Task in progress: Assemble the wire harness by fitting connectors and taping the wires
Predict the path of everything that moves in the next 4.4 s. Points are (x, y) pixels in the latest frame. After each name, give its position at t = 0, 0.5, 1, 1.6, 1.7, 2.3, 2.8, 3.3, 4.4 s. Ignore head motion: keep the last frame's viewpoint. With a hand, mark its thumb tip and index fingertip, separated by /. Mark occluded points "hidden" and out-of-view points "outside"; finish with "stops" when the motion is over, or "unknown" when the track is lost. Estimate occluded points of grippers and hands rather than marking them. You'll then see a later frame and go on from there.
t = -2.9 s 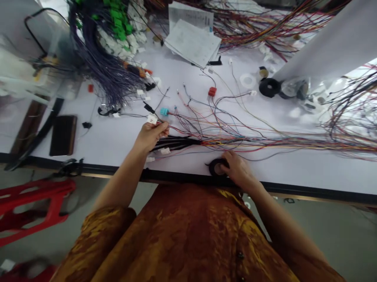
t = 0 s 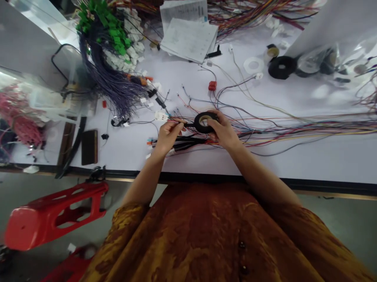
black tape roll: (206, 122) (187, 123) (183, 133) (191, 119) (199, 119) (194, 139) (184, 125) (203, 125) hidden
multicolored wire harness with connectors: (197, 139) (199, 137) (197, 134) (199, 134) (197, 135) (206, 135) (200, 136) (197, 136) (194, 141)
left hand: (185, 124)/(182, 129) (194, 135)/(193, 134) (183, 117)/(182, 122) (186, 137)/(190, 138) (182, 129)/(184, 131) (195, 120)/(195, 125) (194, 140)/(199, 135) (189, 130)/(190, 130) (191, 132)/(189, 131)
right hand: (207, 122)/(207, 112) (190, 122)/(193, 118) (197, 151)/(192, 140) (191, 121)/(188, 114) (201, 117)/(197, 109) (196, 144)/(197, 129) (192, 123)/(190, 122) (204, 121)/(196, 112) (200, 165)/(201, 166)

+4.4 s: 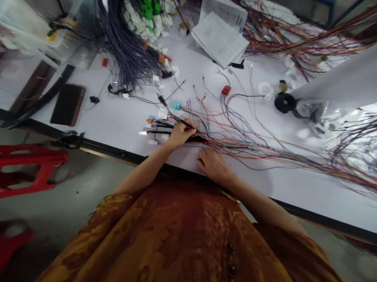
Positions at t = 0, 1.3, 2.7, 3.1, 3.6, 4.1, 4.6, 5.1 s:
multicolored wire harness with connectors: (196, 139) (197, 136) (205, 138) (203, 138) (203, 135) (197, 129) stops
right hand: (194, 163)/(195, 164) (201, 146)/(199, 142) (221, 127)/(218, 129) (213, 123)/(211, 124) (200, 113)/(196, 112) (202, 118)/(200, 119) (197, 118)/(195, 120) (196, 118)/(195, 122)

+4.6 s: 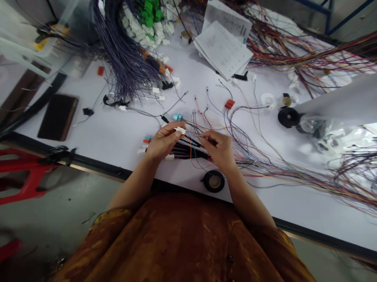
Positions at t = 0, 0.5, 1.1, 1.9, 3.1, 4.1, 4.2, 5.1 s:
left hand: (182, 132)/(183, 125) (186, 135)/(187, 128) (186, 135)/(187, 128) (190, 139)/(192, 133) (176, 123)/(174, 123) (194, 118)/(190, 115) (194, 117)/(191, 114) (203, 129)/(201, 129)
right hand: (200, 139)/(199, 141) (200, 139)/(198, 143) (201, 138)/(200, 142) (200, 142)/(199, 146) (189, 123)/(192, 125) (192, 132)/(194, 135) (191, 132)/(192, 135) (201, 131)/(199, 139)

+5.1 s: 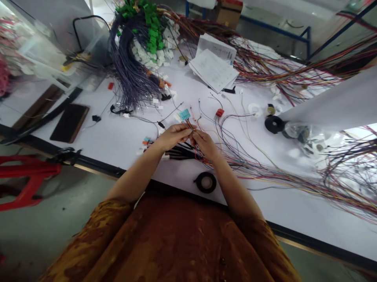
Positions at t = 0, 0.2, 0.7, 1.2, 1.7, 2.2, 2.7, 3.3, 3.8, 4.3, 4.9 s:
left hand: (193, 131)/(193, 132) (195, 129)/(189, 137) (193, 131)/(188, 132) (190, 123)/(194, 125) (188, 125)/(191, 128) (188, 126)/(191, 129) (187, 125)/(189, 131) (188, 131)/(184, 137) (187, 131)/(185, 136) (183, 131)/(181, 136) (183, 128)/(182, 135)
right hand: (192, 133)/(191, 141) (193, 129)/(192, 133) (175, 119)/(174, 118) (181, 106)/(184, 107) (175, 108)/(176, 107) (171, 107)/(175, 110) (176, 108)/(179, 109) (188, 140)/(188, 145) (191, 147)/(190, 149) unknown

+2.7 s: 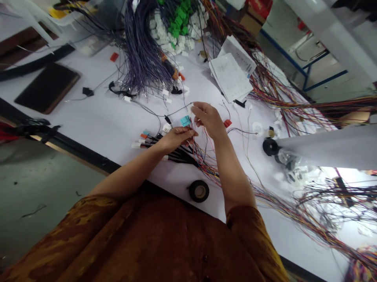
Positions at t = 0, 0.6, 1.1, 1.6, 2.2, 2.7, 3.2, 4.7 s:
black tape roll: (199, 191) (199, 191) (199, 191) (199, 191) (199, 191) (199, 191) (199, 191) (208, 160)
left hand: (198, 131)/(196, 137) (197, 137)/(190, 142) (195, 136)/(191, 141) (190, 135)/(187, 139) (192, 133)/(188, 139) (192, 134)/(188, 139) (193, 135)/(185, 141) (187, 143)/(184, 140)
right hand: (192, 110)/(192, 110) (193, 146)/(191, 150) (193, 152)/(191, 154) unknown

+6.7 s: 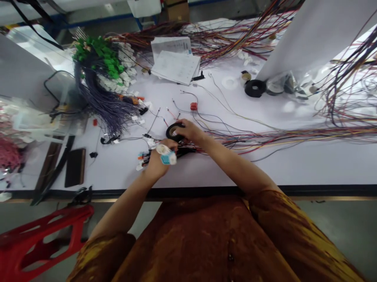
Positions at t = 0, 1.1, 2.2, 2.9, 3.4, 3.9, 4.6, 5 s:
black tape roll: (176, 132) (193, 135) hidden (194, 141) hidden hidden (230, 111) (230, 111)
multicolored wire harness with connectors: (188, 148) (190, 150) (189, 150) (190, 153) (184, 153) (192, 157) (187, 155) (187, 153)
left hand: (178, 149)/(177, 149) (175, 142)/(175, 141) (185, 141)/(184, 146) (183, 146)/(182, 144) (187, 148)/(185, 148) (186, 150)/(185, 148) (168, 139)/(170, 140) (161, 140)/(168, 145)
right hand: (177, 130)/(176, 124) (195, 135)/(194, 127) (179, 166)/(177, 151) (194, 140)/(193, 130) (187, 151)/(188, 147) unknown

